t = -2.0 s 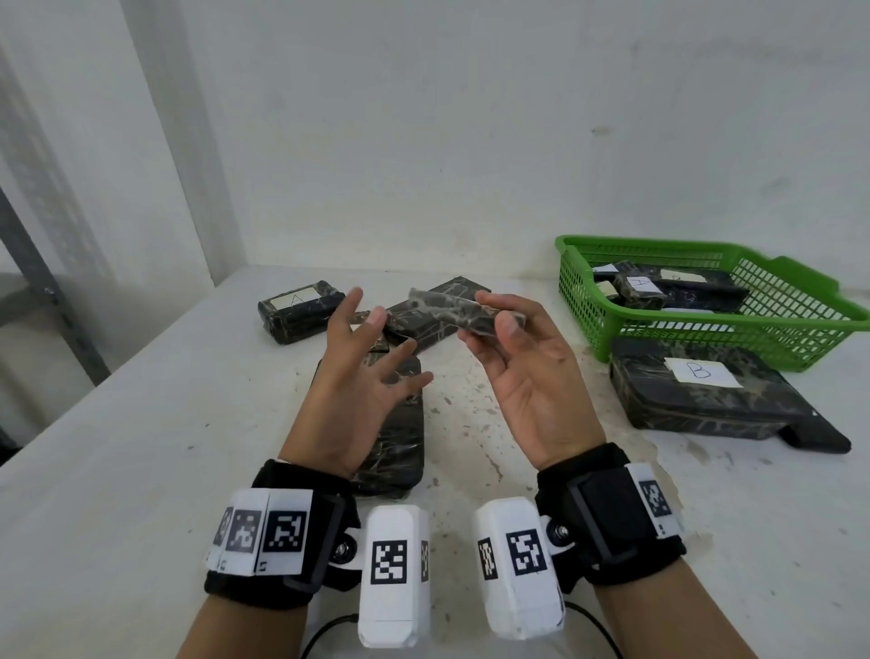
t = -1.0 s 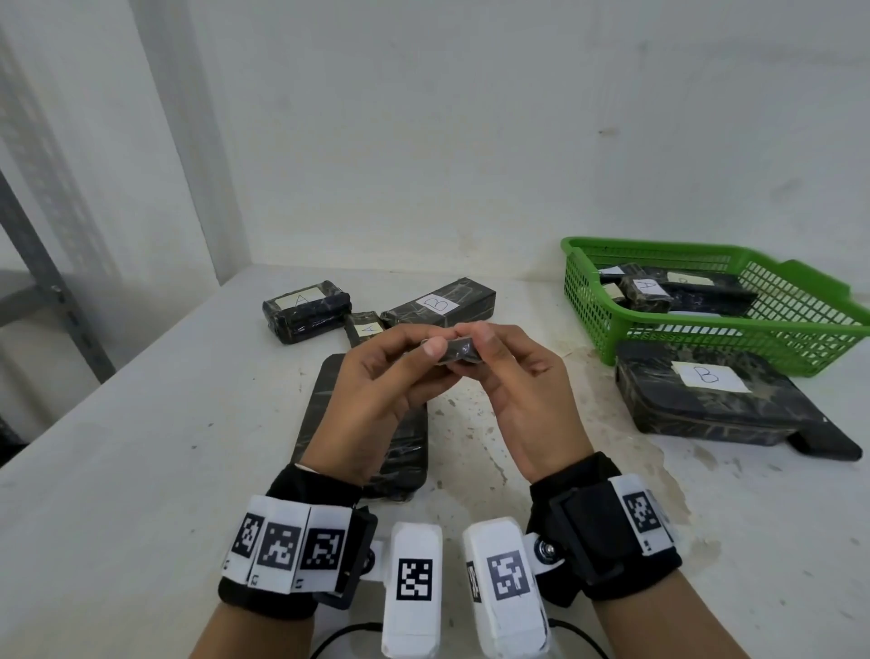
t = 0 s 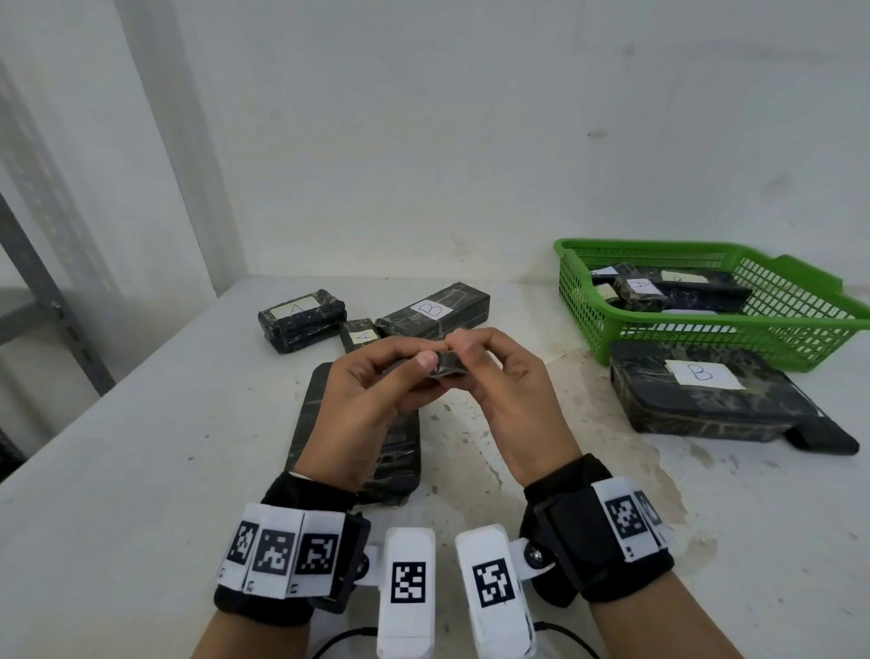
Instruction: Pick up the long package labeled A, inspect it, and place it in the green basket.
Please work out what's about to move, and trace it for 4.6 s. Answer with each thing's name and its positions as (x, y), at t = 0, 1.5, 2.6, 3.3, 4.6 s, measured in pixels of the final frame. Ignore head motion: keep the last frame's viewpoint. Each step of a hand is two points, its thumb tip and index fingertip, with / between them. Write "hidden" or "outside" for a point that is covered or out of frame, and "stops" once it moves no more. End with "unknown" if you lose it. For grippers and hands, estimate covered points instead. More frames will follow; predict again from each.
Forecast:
long slim black package labeled A: (446, 363) (434, 334) (441, 360) (452, 348) (619, 264)
left hand: (428, 357)/(442, 346) (414, 338)/(437, 310) (427, 348)/(443, 348) (444, 363)/(453, 350) (542, 256)/(545, 276)
right hand: (455, 331)/(444, 345) (449, 367)/(442, 326) (456, 336)/(441, 355) (449, 341)/(444, 343) (695, 273)/(701, 264)

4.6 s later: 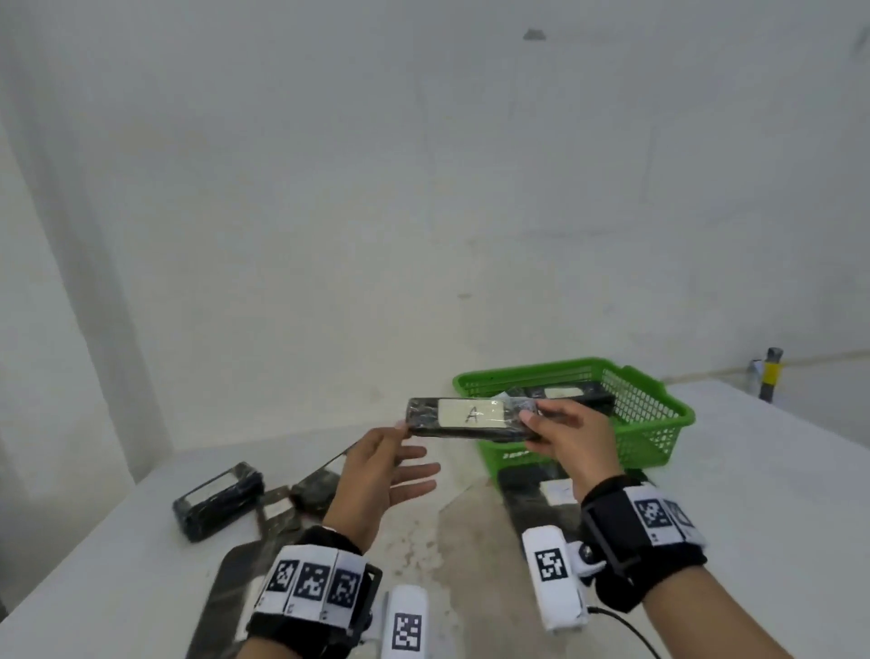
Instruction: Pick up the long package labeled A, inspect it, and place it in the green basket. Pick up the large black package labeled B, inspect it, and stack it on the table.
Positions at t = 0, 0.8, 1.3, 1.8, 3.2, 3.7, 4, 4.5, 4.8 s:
long slim black package labeled A: (472, 417) (590, 398) (579, 408) (579, 422) (568, 424) stops
large black package labeled B: (243, 630) (243, 630) (243, 630) (243, 630) (243, 630) (215, 651) (264, 561) (340, 497) (350, 494)
left hand: (405, 426)/(414, 439) (485, 429)/(479, 418) (487, 425)/(478, 414) (488, 425)/(479, 414) (250, 540)/(247, 554) (183, 642)/(152, 639) (242, 585)/(235, 578) (292, 491)/(296, 473) (303, 486)/(303, 464)
right hand: (527, 416)/(533, 406) (615, 378)/(617, 370) (614, 398)/(615, 393) (620, 413)/(617, 411) (320, 556)/(350, 564) (277, 627)/(299, 621) (313, 574)/(362, 541) (417, 462)/(413, 443) (416, 490)/(414, 454)

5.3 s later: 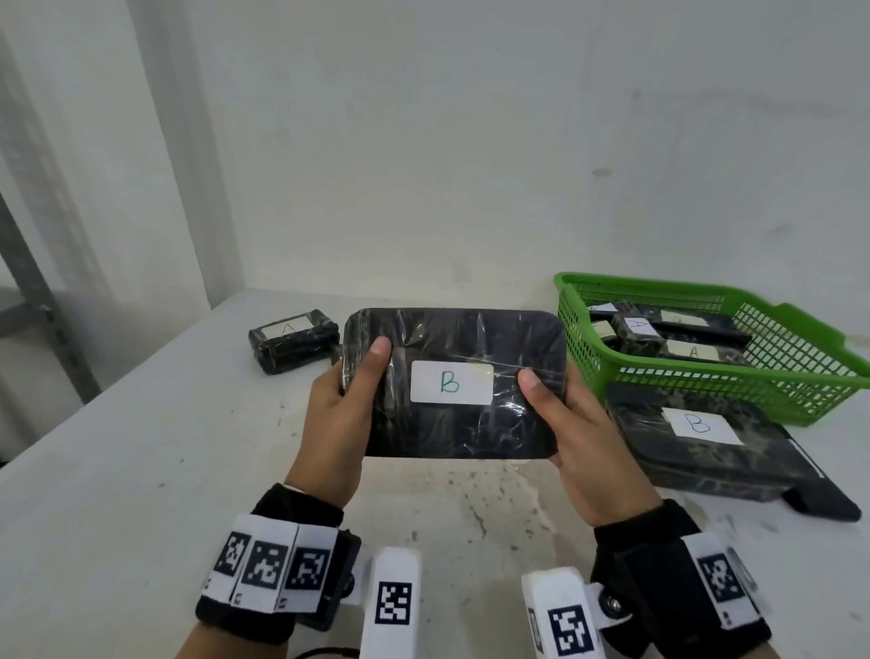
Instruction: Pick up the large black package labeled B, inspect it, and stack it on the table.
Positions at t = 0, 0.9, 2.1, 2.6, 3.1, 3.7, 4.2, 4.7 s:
large black package labeled B: (454, 383) (467, 416) (471, 370) (473, 375) (481, 373) (473, 376) (472, 381) (472, 395)
left hand: (383, 336)/(408, 339) (436, 371)/(432, 368) (438, 390)/(420, 351) (429, 402)/(417, 355) (384, 341)/(421, 336) (423, 374)/(414, 336) (412, 365)/(424, 346) (447, 381)/(419, 363)
right hand: (526, 371)/(512, 341) (534, 366)/(533, 356) (507, 415)/(530, 341) (529, 381)/(559, 326) (527, 378)/(552, 323) (542, 364)/(522, 347) (545, 366)/(524, 364) (538, 366)/(529, 381)

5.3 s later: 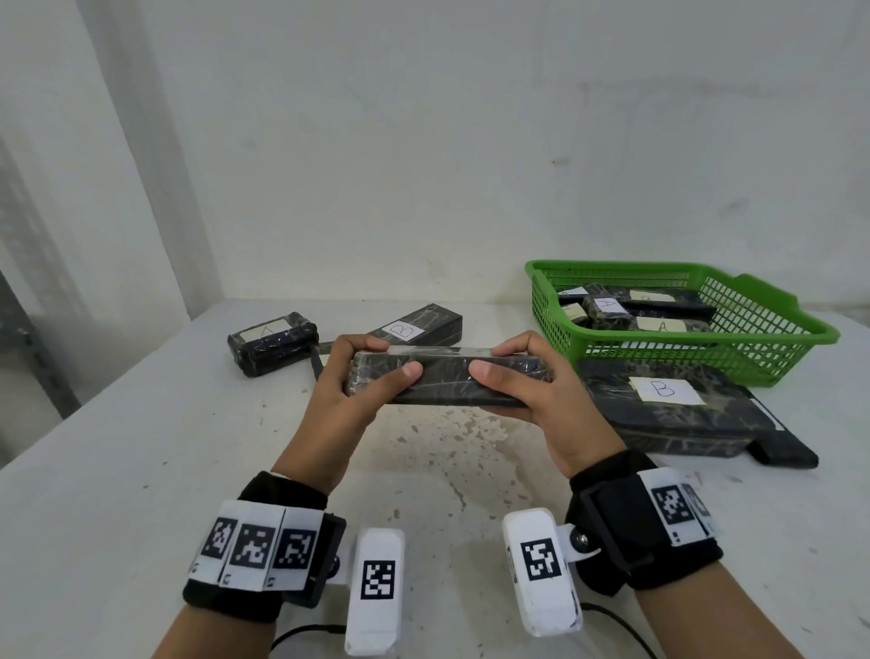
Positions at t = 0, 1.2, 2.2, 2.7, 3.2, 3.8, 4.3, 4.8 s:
large black package labeled B: (446, 376) (440, 365) (430, 338) (426, 379) (435, 390) (448, 397) (443, 384) (439, 385)
left hand: (414, 371)/(390, 347) (372, 327)/(366, 317) (370, 332)/(381, 326) (354, 330)/(376, 339) (384, 348)/(385, 353) (431, 399)/(398, 348) (412, 399)/(388, 331) (404, 381)/(382, 330)
right hand: (485, 373)/(497, 359) (470, 383)/(487, 352) (502, 345)/(495, 312) (493, 338)/(475, 350) (499, 329)/(487, 345) (486, 345)/(496, 351) (468, 368)/(490, 352) (464, 398)/(488, 344)

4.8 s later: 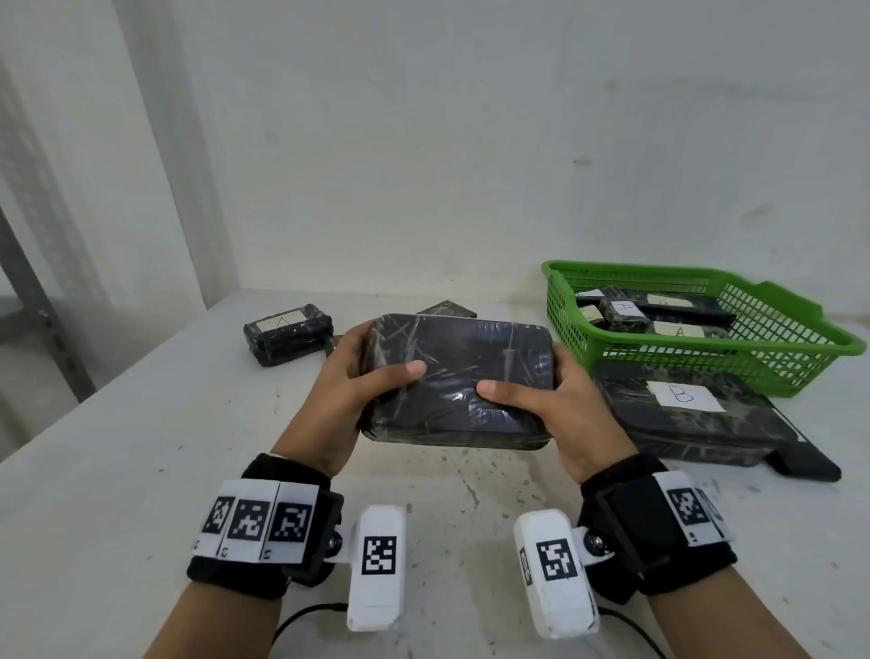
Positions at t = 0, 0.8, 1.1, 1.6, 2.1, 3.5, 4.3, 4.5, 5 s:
large black package labeled B: (457, 380) (439, 380) (449, 379) (459, 369) (449, 346) (448, 361) (457, 358) (454, 359) (437, 335)
left hand: (424, 375)/(400, 323) (389, 332)/(389, 327) (401, 346)/(390, 326) (415, 359)/(397, 317) (377, 305)/(387, 311) (423, 343)/(354, 314) (446, 366)/(390, 323) (442, 365)/(386, 318) (398, 337)/(392, 329)
right hand: (483, 394)/(507, 341) (453, 407)/(496, 340) (462, 388)/(503, 335) (495, 357)/(524, 315) (482, 365)/(521, 310) (482, 347)/(492, 339) (482, 357)/(505, 333) (482, 352)/(506, 333) (560, 316)/(517, 314)

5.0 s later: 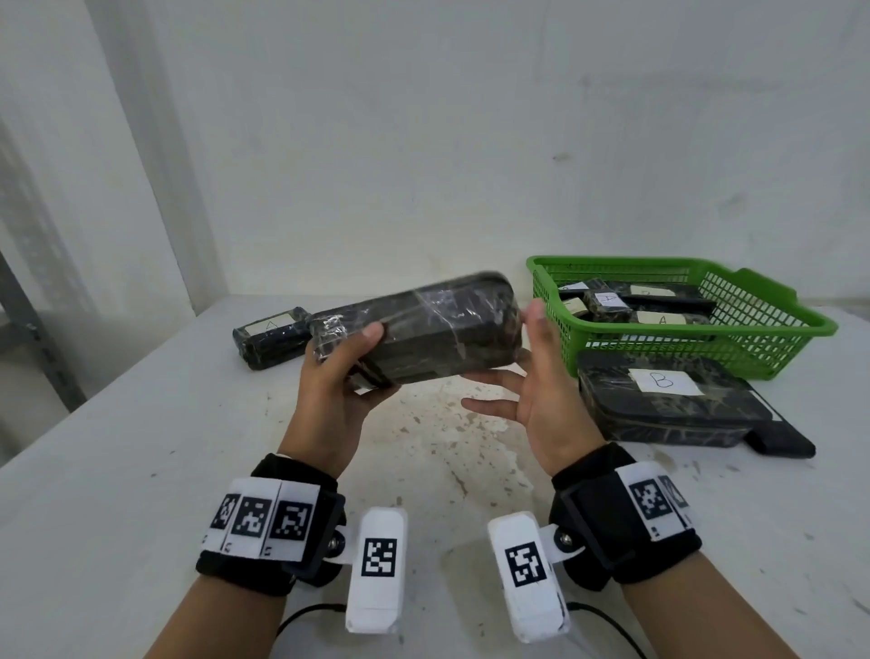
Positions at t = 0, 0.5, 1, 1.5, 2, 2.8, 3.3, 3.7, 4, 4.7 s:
large black package labeled B: (419, 330) (442, 315) (438, 348) (441, 352) (443, 356) (447, 356) (442, 346) (433, 321) (444, 335) (443, 345)
left hand: (380, 334)/(377, 327) (380, 329)/(395, 323) (413, 347)/(411, 311) (423, 351)/(412, 339) (425, 358)/(416, 342) (436, 369)/(421, 343) (407, 356)/(411, 345) (399, 364)/(376, 305) (404, 376)/(392, 314) (417, 346)/(417, 330)
right hand: (534, 307)/(497, 308) (547, 303)/(479, 297) (469, 355)/(481, 332) (473, 337)/(485, 334) (459, 349)/(481, 338) (463, 365)/(482, 343) (504, 307)/(492, 308) (478, 366)/(498, 318) (481, 353)/(475, 322) (461, 349)/(465, 305)

